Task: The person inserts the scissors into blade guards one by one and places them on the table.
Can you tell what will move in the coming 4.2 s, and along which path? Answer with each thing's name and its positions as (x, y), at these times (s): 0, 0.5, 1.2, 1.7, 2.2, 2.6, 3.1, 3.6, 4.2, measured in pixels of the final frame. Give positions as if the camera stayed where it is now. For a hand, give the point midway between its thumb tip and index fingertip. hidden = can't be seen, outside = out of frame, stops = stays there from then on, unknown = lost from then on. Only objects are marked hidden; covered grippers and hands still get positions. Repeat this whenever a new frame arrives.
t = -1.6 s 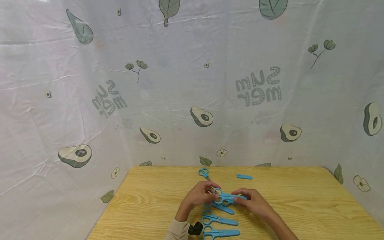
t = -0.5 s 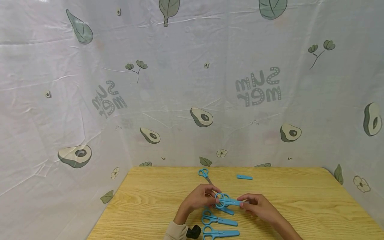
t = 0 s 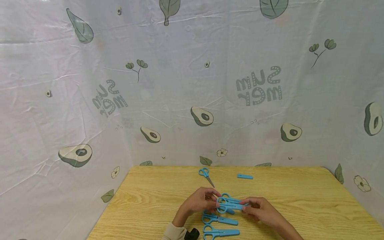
blue scissors in blade guard: (230, 206) (237, 212) (240, 212) (243, 214) (246, 215) (250, 217) stops
left hand: (224, 201) (223, 200) (213, 194) (205, 195) (202, 194) stops
right hand: (244, 205) (252, 209) (255, 210) (258, 211) (260, 210) (262, 210) (263, 207) stops

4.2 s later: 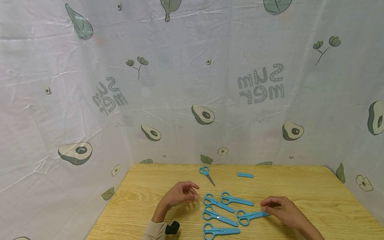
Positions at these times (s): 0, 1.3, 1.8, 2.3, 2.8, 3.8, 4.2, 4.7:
left hand: (202, 193) (203, 182) (203, 179) (205, 175) (205, 173) (208, 172) (210, 171) (212, 172)
right hand: (264, 206) (262, 189) (261, 185) (258, 182) (257, 180) (250, 176) (246, 176) (244, 178)

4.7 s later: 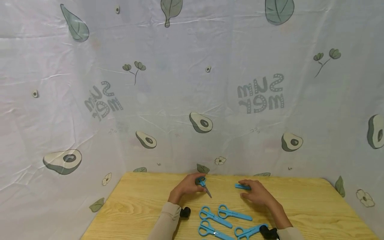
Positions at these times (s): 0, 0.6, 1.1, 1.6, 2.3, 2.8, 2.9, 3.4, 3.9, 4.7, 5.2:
blue-handled scissors: (203, 185) (205, 188) (202, 190) (195, 195) (190, 199) (189, 198) (188, 198) (186, 197) (187, 196) (188, 193) (189, 192)
blue blade guard: (243, 187) (243, 191) (244, 193) (255, 201) (262, 207) (263, 207) (263, 206) (266, 206) (262, 204) (258, 201) (257, 201)
left hand: (209, 182) (205, 186) (202, 189) (195, 194) (191, 198) (190, 198) (189, 198) (186, 195) (190, 195) (190, 189) (191, 189)
right hand: (242, 189) (244, 191) (248, 193) (258, 200) (266, 208) (267, 208) (267, 208) (268, 206) (266, 204) (262, 201) (261, 199)

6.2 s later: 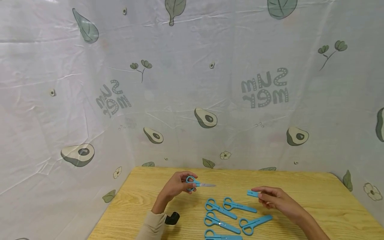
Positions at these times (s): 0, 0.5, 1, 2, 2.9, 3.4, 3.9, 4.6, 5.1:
blue-handled scissors: (197, 184) (201, 183) (204, 182) (209, 183) (212, 184) (214, 184) stops
blue blade guard: (254, 194) (247, 191) (245, 189) (239, 188) (238, 187) (237, 187) (231, 186) stops
left hand: (200, 181) (204, 180) (207, 181) (212, 181) (214, 181) (218, 182) stops
right hand: (258, 192) (251, 190) (249, 187) (244, 186) (242, 185) (241, 185) stops

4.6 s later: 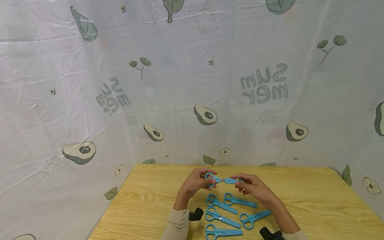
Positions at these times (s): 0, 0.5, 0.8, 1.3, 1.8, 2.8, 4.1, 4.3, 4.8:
blue-handled scissors: (217, 180) (217, 181) (218, 181) (218, 180) (220, 181) (221, 181) (226, 185) (225, 186) (224, 189)
blue blade guard: (232, 181) (233, 182) (234, 182) (235, 182) (235, 182) (236, 182) (239, 185) (239, 186) (238, 189)
left hand: (220, 178) (221, 178) (221, 178) (221, 179) (223, 179) (225, 178) (230, 183) (230, 184) (228, 187)
right hand: (237, 179) (237, 180) (238, 181) (239, 181) (239, 181) (239, 181) (240, 184) (241, 185) (240, 188)

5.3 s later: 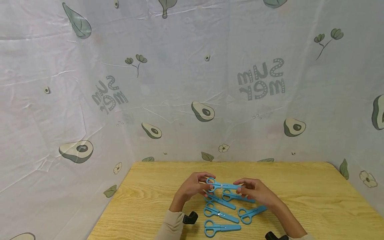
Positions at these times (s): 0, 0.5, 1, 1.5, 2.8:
blue-handled scissors: (217, 185) (213, 185) (202, 182) (197, 181) (195, 184)
blue blade guard: (231, 187) (227, 187) (215, 183) (209, 181) (206, 184)
left hand: (218, 183) (212, 181) (202, 179) (197, 178) (196, 181)
right hand: (239, 186) (237, 186) (242, 187) (256, 188) (265, 189)

